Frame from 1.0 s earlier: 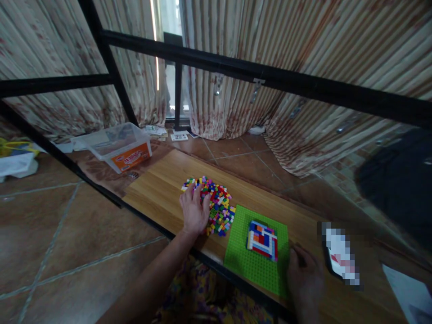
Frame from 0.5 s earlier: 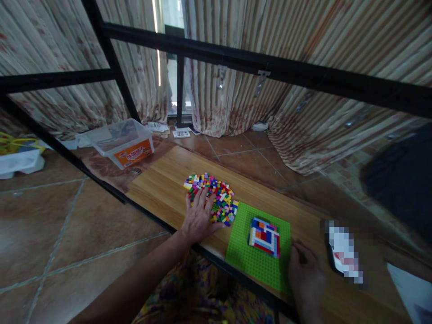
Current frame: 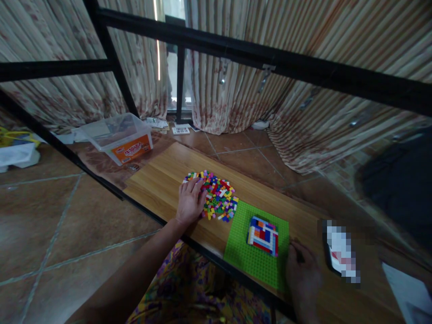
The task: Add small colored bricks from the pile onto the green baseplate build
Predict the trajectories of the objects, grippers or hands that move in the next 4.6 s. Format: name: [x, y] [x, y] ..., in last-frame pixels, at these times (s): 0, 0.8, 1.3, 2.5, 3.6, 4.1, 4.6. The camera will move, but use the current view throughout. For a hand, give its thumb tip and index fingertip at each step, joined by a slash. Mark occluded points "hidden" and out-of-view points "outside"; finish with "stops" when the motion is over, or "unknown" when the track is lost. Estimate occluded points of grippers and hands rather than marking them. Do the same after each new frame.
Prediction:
left hand: [206, 192]/[205, 182] [220, 199]/[222, 198] [226, 209]/[227, 209] [186, 181]/[189, 182] [189, 185]/[193, 182] [193, 190]/[193, 184] [199, 188]/[199, 184]

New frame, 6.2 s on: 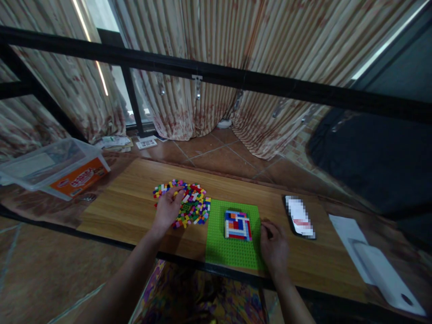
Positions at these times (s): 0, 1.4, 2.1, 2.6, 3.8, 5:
long yellow brick: hidden [220, 250] [238, 223] [225, 218] stops
left hand: [184, 192]/[184, 189] [225, 247]/[227, 239] [221, 244]/[220, 231] [217, 248]/[225, 243] stops
right hand: [264, 227]/[261, 224] [222, 258]/[219, 239] [240, 230]/[240, 218] [230, 222]/[229, 212] [230, 221]/[229, 212] [227, 209]/[227, 216]

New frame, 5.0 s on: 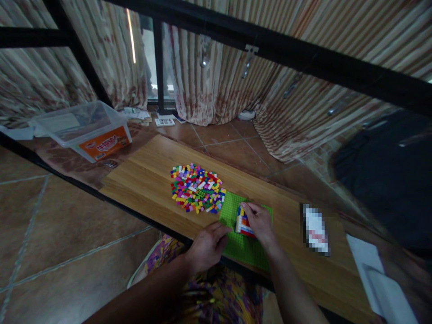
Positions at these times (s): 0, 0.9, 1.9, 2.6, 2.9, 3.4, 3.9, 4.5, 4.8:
long yellow brick: [239, 211] [238, 212] hidden [251, 208] stops
white brick: hidden hidden hidden [210, 186] [208, 194] [194, 207] [197, 210] [260, 214] [264, 209]
left hand: [226, 237]/[234, 236] [226, 238]/[234, 237] [201, 218]/[209, 216] [200, 218]/[207, 218] [199, 214]/[203, 208] [197, 211]/[203, 211] [196, 209]/[200, 212] [197, 205]/[197, 199] [197, 205]/[196, 198]
right hand: [242, 203]/[239, 210] [241, 208]/[239, 207] [246, 200]/[248, 201] [210, 186]/[213, 185] [208, 194]/[208, 194] [199, 207]/[196, 205] [201, 206]/[199, 204] [261, 217]/[260, 214] [266, 211]/[266, 210]

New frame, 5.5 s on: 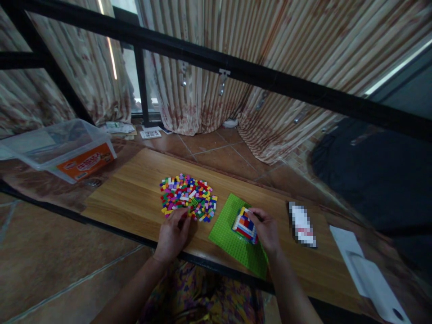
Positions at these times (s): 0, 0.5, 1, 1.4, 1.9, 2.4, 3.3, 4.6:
lime-yellow brick: hidden hidden hidden hidden hidden hidden [218, 207] [250, 218]
right hand: [248, 211]/[247, 211] [246, 210]/[245, 210] [246, 212]/[245, 211] [234, 204]/[231, 201] [198, 206]/[193, 204] [195, 204]/[193, 201] [219, 208]/[218, 206] [251, 218]/[249, 213]

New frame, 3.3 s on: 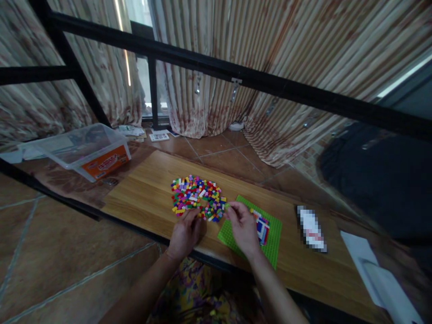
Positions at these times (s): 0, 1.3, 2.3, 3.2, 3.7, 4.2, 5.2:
lime-yellow brick: [227, 207] [258, 219] [255, 215] [254, 219] [254, 219] hidden hidden
right hand: [229, 208]/[227, 206] [259, 219]/[257, 215] [257, 210]/[253, 212] [264, 210]/[254, 213] [260, 211]/[252, 216] [239, 203]/[245, 200] [243, 200]/[246, 193]

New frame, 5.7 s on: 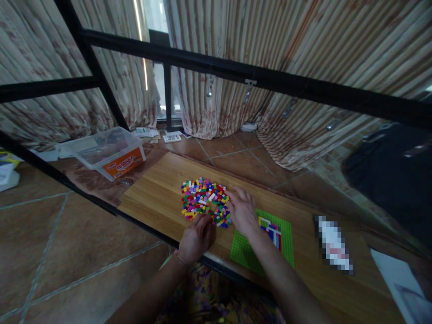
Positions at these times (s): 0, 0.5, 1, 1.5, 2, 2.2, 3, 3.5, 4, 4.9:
white brick: hidden [212, 197] [248, 220] [275, 227] [270, 227] stops
right hand: [229, 202]/[226, 194] [212, 198]/[210, 198] [250, 222]/[247, 216] [277, 231]/[276, 229] [271, 229]/[269, 229] [268, 230]/[268, 229] [269, 232]/[267, 229] [277, 236]/[272, 231] [239, 227]/[233, 221] [233, 206]/[229, 206]

